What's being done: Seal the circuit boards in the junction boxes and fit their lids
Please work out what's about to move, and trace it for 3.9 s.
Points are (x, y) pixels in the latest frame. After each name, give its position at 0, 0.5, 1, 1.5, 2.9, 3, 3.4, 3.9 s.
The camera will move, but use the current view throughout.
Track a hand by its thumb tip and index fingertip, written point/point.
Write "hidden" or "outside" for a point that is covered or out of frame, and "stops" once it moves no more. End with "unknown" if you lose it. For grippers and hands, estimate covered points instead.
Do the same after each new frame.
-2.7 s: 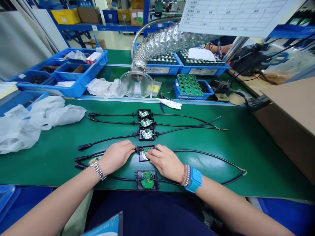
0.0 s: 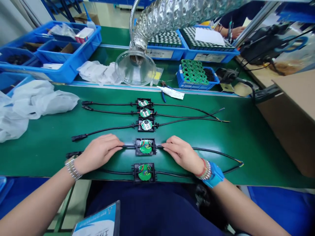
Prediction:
black junction box with circuit board and cables: (146, 147) (144, 171) stops
black junction box with circuit board and cables: (146, 125) (146, 125) (144, 137) stops
left hand: (119, 150)/(123, 149) (126, 139)/(130, 132) (133, 141)/(134, 137) (141, 130)/(139, 132) (139, 148)/(142, 142) stops
right hand: (167, 150)/(160, 149) (167, 139)/(161, 134) (162, 134)/(159, 134) (157, 148)/(155, 147) (155, 140)/(155, 143) (155, 140)/(155, 142) (153, 137)/(151, 140) (154, 143)/(144, 138)

